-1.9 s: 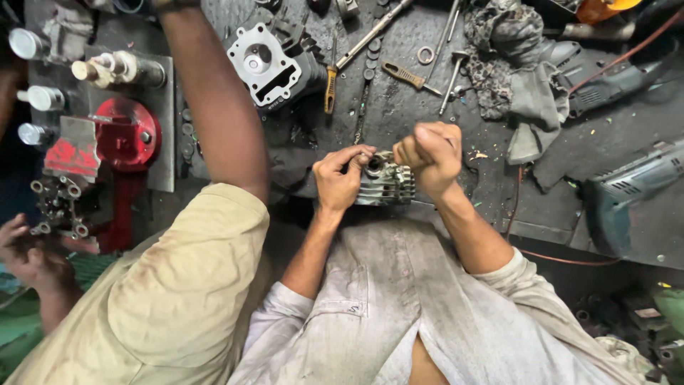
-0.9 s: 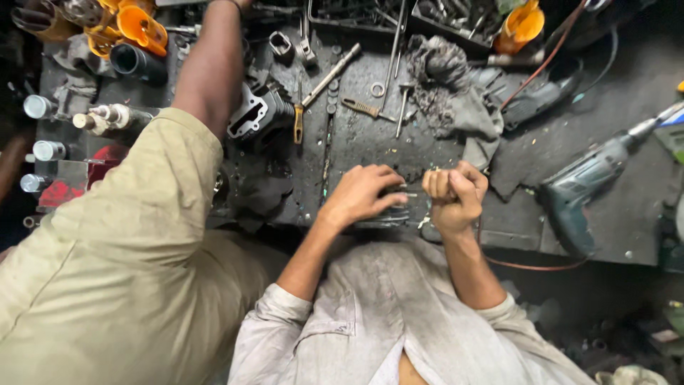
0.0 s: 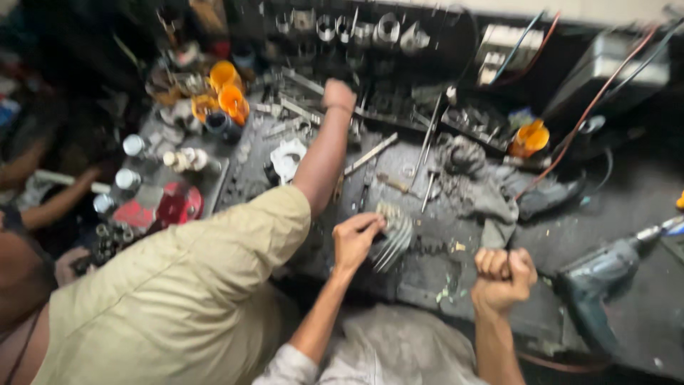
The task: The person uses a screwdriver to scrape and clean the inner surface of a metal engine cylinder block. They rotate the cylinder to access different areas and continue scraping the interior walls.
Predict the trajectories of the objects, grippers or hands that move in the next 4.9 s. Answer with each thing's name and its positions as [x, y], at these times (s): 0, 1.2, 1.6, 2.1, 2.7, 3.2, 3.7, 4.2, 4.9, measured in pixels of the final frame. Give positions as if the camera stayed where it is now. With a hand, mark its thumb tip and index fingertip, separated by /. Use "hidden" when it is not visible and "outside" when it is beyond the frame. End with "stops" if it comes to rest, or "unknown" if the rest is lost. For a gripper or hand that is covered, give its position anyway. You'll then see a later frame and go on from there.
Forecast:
finned metal engine cylinder head: [392, 233] [385, 225] [384, 225] [384, 227] [378, 224] [380, 225] [375, 221] [379, 226] [373, 220]
screwdriver: [477, 264] [385, 244] [381, 240] [394, 234] [384, 230] [386, 229] [372, 227] [376, 228] [375, 217]
left hand: [382, 225]/[380, 220] [389, 239]/[363, 207] [389, 239]/[361, 208] [388, 241]/[362, 208] [387, 244]/[360, 208] [386, 241]/[359, 206] [383, 240]/[356, 207] [386, 245]/[361, 206] [387, 246]/[362, 207]
right hand: [515, 258]/[510, 275] [395, 266]/[408, 272] [386, 257]/[401, 265] [416, 246]/[423, 256] [384, 231]/[390, 243] [413, 231]/[423, 245] [372, 228]/[381, 240] [395, 230]/[406, 244] [376, 215]/[385, 231]

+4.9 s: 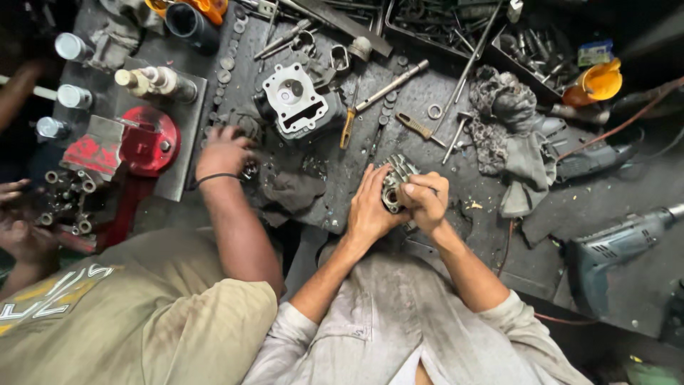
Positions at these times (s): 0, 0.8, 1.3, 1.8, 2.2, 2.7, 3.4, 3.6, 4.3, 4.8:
finned metal engine cylinder head: [398, 182] [409, 189] [402, 184] [422, 210] [423, 187] [416, 183] [417, 184] [415, 182] [421, 182] [421, 181]
screwdriver: [408, 188] [406, 211] [410, 196] [461, 221] [477, 209] [456, 211] [451, 200] [438, 200] [471, 215] [452, 210]
left hand: [410, 213]/[386, 164] [412, 209]/[385, 166] [415, 210]/[387, 164] [399, 232]/[412, 171] [417, 208]/[399, 157] [421, 197]/[383, 153] [424, 199]/[386, 155] [425, 199]/[388, 155] stops
right hand: [411, 188]/[418, 205] [427, 237]/[421, 245] [451, 184]/[442, 210] [518, 213]/[500, 236] [520, 251]/[518, 240] [528, 251]/[499, 251] [517, 205]/[498, 223] [497, 200]/[485, 221] [549, 257]/[513, 254] [500, 238]/[485, 247]

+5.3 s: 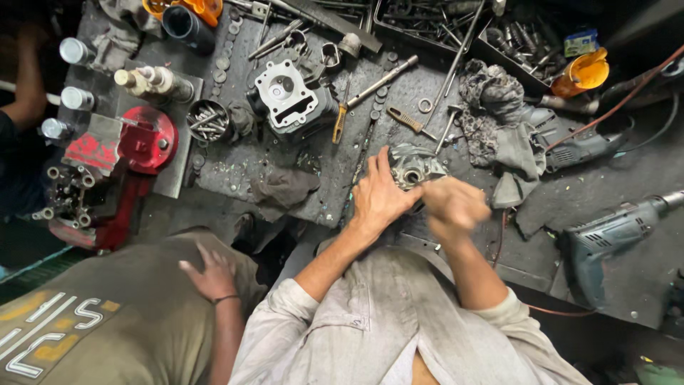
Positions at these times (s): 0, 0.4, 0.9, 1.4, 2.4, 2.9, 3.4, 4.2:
finned metal engine cylinder head: [415, 169] [417, 173] [417, 171] [424, 169] [403, 166] [406, 172] [414, 182] [404, 179]
screwdriver: [425, 188] [423, 195] [409, 203] [406, 192] [403, 186] [411, 185] [420, 204] [399, 199]
left hand: [424, 186]/[382, 145] [425, 189]/[387, 142] [431, 187]/[382, 143] [437, 185]/[388, 140] [413, 185]/[375, 135] [411, 192]/[384, 138] [407, 204]/[398, 146] [398, 205]/[390, 147]
right hand: [460, 211]/[458, 222] [442, 227]/[440, 232] [389, 219]/[393, 230] [366, 206]/[375, 217] [414, 214]/[424, 226] [438, 189]/[442, 212] [447, 235]/[450, 242] [408, 219]/[418, 232]

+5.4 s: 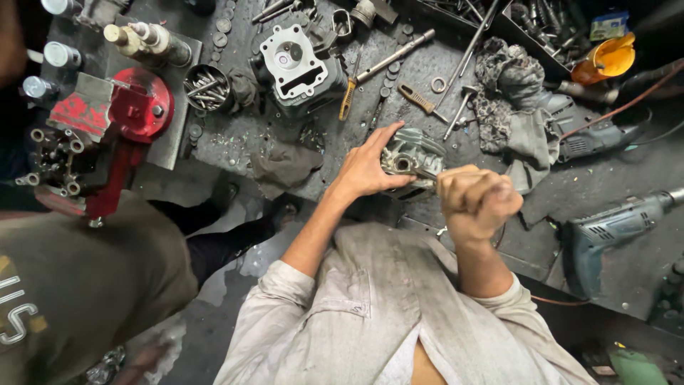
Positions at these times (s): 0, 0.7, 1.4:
screwdriver: [433, 176] [419, 180] [420, 181]
right hand: [490, 182]/[464, 200] [481, 176]/[460, 203] [475, 190]/[456, 211]

